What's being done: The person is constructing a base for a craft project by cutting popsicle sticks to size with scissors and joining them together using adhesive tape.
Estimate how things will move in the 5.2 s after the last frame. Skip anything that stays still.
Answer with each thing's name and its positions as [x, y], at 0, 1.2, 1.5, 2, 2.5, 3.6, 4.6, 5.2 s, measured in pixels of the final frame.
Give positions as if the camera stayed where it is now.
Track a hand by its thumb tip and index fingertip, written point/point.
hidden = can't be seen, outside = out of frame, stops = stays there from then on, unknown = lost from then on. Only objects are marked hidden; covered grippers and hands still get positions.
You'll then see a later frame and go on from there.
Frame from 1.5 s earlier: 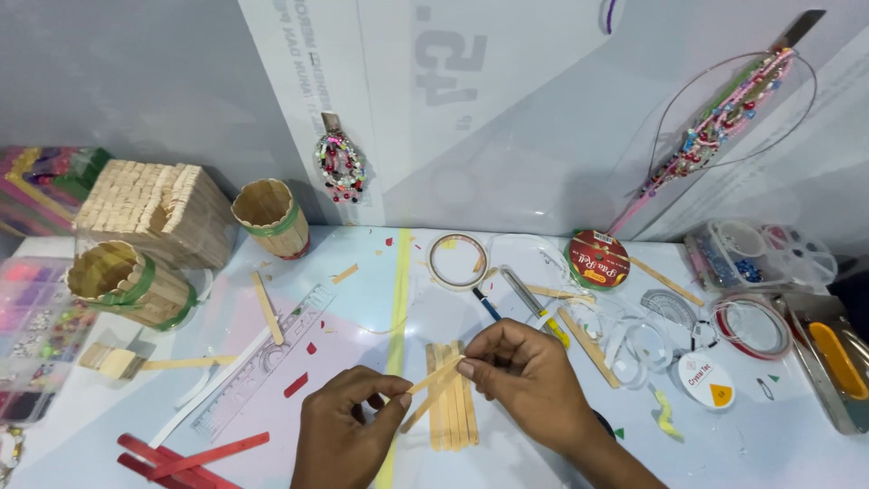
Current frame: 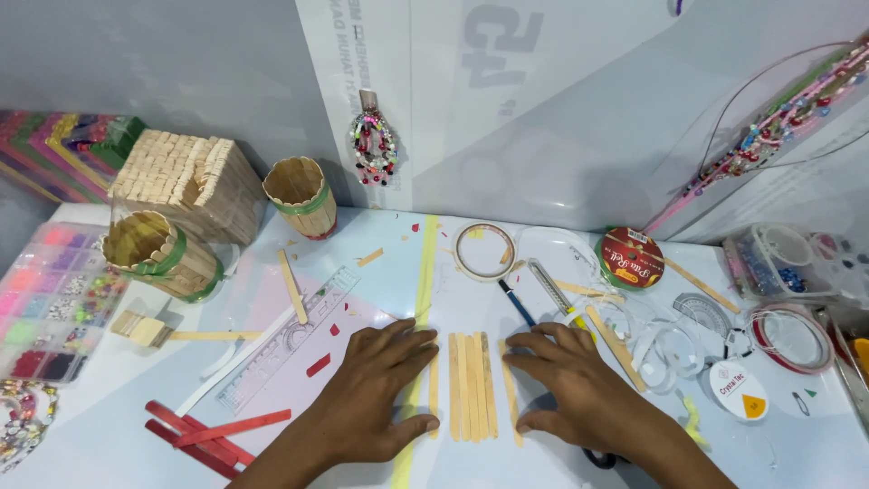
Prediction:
plain wooden popsicle stick: [511, 391] [499, 388] [498, 385] [492, 353] [493, 352] [497, 388] stops
row of popsicle sticks: [471, 386] [474, 388] [472, 387] [469, 387] [471, 387] [473, 388] [471, 345] [473, 388]
left hand: [437, 425]/[436, 350] [458, 414]/[456, 349] [459, 375]/[467, 327] [455, 353]/[471, 320] [454, 383]/[464, 324] [459, 420]/[459, 353] [508, 448]/[506, 369] [418, 340]/[418, 316]
right hand: [519, 432]/[503, 361] [499, 419]/[492, 349] [490, 415]/[486, 354] [469, 444]/[469, 387] [474, 437]/[481, 376] [494, 414]/[488, 369] [537, 378]/[536, 347] [648, 328]/[641, 311]

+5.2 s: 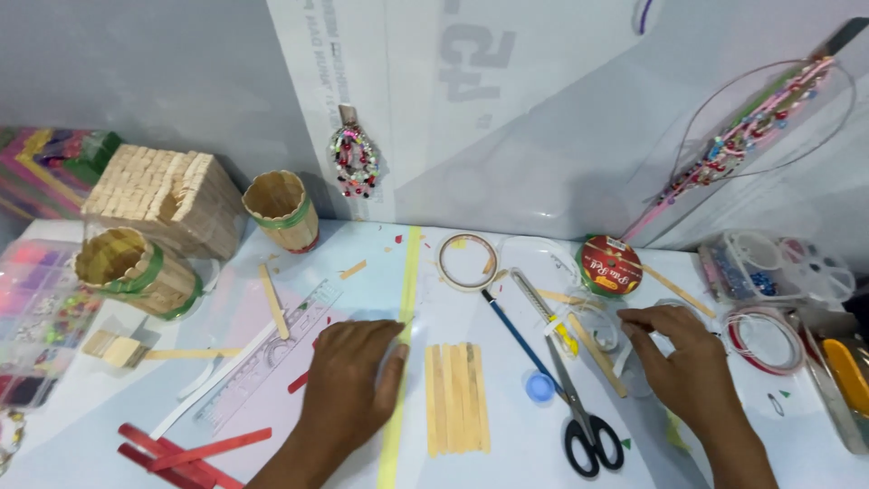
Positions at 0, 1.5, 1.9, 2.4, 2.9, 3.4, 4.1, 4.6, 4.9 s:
plain wooden popsicle stick: [482, 398] [476, 353] stops
left hand: [401, 350]/[401, 327] [440, 417]/[439, 381] stops
right hand: [627, 333]/[620, 316] [466, 417]/[458, 387] [466, 416]/[457, 388] [462, 423]/[454, 394] stops

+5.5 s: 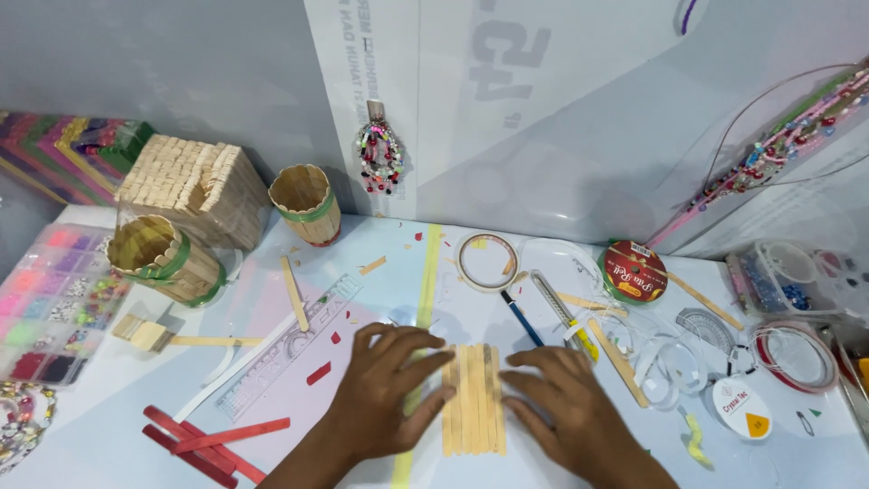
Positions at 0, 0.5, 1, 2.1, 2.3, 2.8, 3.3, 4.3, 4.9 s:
white adhesive tape roll: [487, 261] [487, 261] [483, 249] [436, 340] [422, 328] [396, 326] [362, 396] [359, 402] [359, 402]
blue pencil: [530, 330] [530, 330] [530, 330] [530, 330] [485, 385] [483, 379] [528, 406] [513, 402] [508, 404]
left hand: [454, 387]/[453, 358] [397, 338]/[398, 323] [402, 341]/[404, 322] [403, 349]/[413, 328] [394, 339]/[400, 318] [366, 322]/[371, 294] [328, 377]/[359, 348] [442, 436]/[443, 353] [441, 435]/[444, 353]
right hand: [505, 403]/[501, 377] [522, 321]/[511, 298] [487, 285]/[483, 279] [518, 337]/[505, 327] [519, 381]/[507, 366] [514, 380]/[507, 375] [529, 430]/[531, 388] [508, 414]/[511, 384] [503, 415]/[505, 385]

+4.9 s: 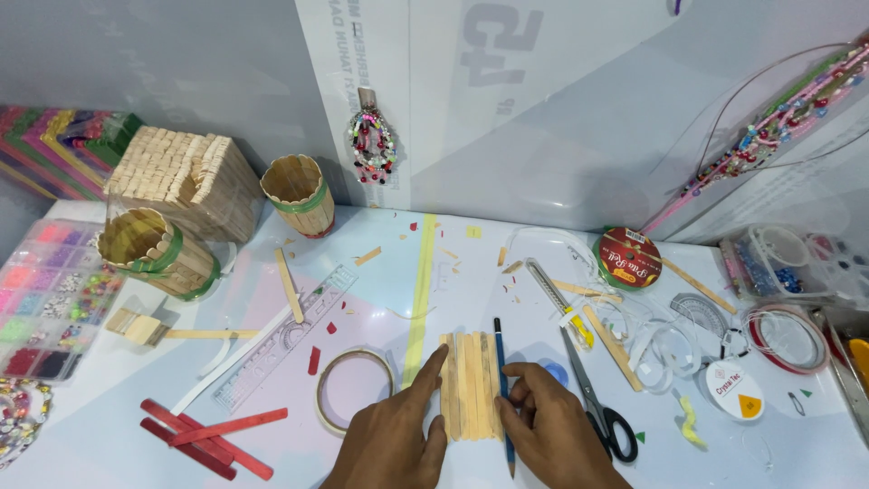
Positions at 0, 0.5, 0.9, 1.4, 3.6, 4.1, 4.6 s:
blue pencil: [504, 391] [503, 392] [504, 392] [506, 391] [655, 394] [652, 399] [656, 391]
right hand: [500, 403]/[501, 374] [499, 404]/[501, 374] [501, 402]/[501, 374] [502, 399]/[503, 372] [654, 399]/[671, 362] [648, 372]/[667, 352] [620, 371]/[632, 371]

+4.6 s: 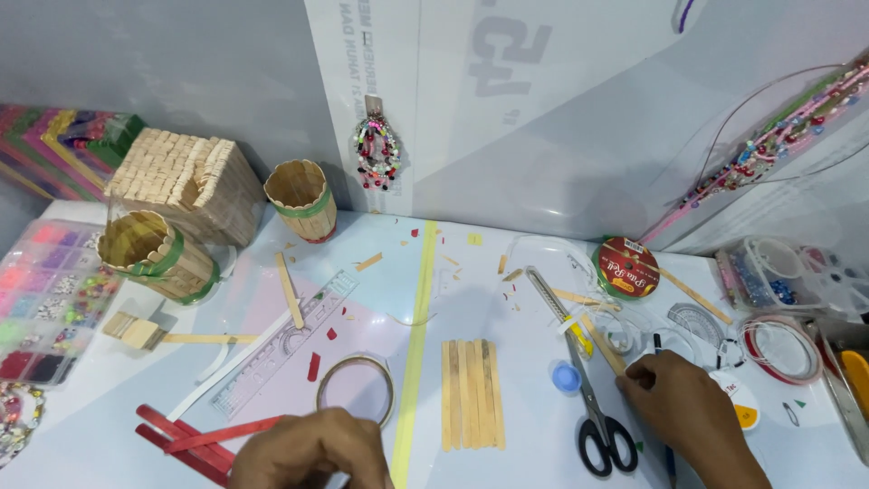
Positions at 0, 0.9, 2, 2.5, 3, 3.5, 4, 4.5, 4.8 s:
plain wooden popsicle stick: [607, 350] [648, 331] [497, 388] [491, 384] [486, 390] stops
left hand: outside/[374, 487] [357, 465]/[351, 424] [458, 389]/[449, 401] [450, 385]/[449, 396] [426, 368]/[430, 367] [441, 389]/[434, 395] [440, 386]/[436, 398] stops
right hand: [619, 381]/[630, 382] [661, 372]/[661, 376] [540, 384]/[532, 392] [525, 394]/[521, 384] [520, 398]/[515, 392] [515, 395]/[505, 388] stops

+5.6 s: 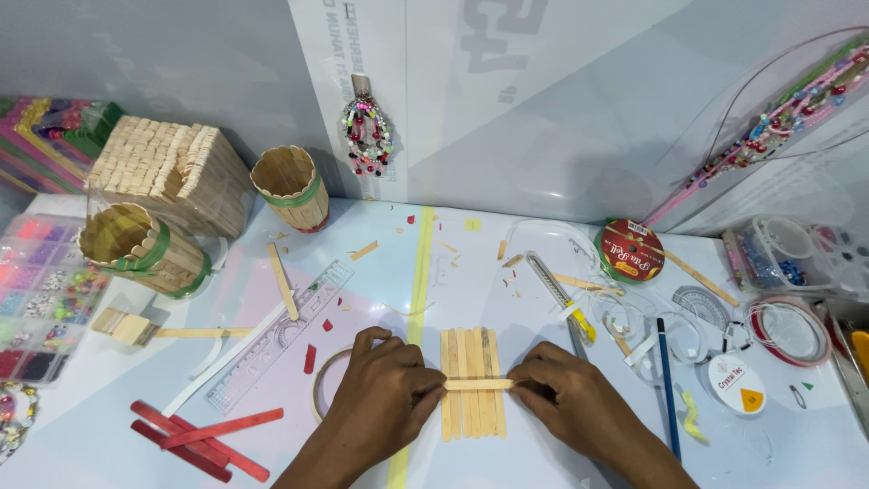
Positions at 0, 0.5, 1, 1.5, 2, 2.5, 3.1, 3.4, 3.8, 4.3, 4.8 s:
plain wooden popsicle stick: [482, 384] [483, 387] [482, 390] [482, 397] [483, 402] [483, 406] [506, 467] hidden hidden hidden hidden
white Crystal Tec spool: [736, 384] [736, 384] [736, 384] [736, 384] [736, 384] [736, 384] [736, 384] [736, 384] [740, 385] [745, 385] [796, 352]
left hand: [441, 386]/[437, 394] [442, 390]/[436, 399] [441, 395]/[434, 403] [444, 402]/[431, 413] [441, 409]/[432, 419] [443, 418]/[436, 419] [446, 383]/[440, 361] [440, 377]/[439, 359] [427, 361]/[427, 343] [417, 352]/[420, 339] [413, 348]/[417, 337]
right hand: [515, 393]/[505, 380] [515, 395]/[506, 383] [515, 399]/[504, 387] [517, 404]/[506, 391] [518, 409]/[508, 403] [517, 412]/[507, 407] [537, 454]/[527, 468] [582, 486]/[576, 470] [712, 399]/[741, 377] [720, 404]/[753, 388] [775, 388]/[814, 337]

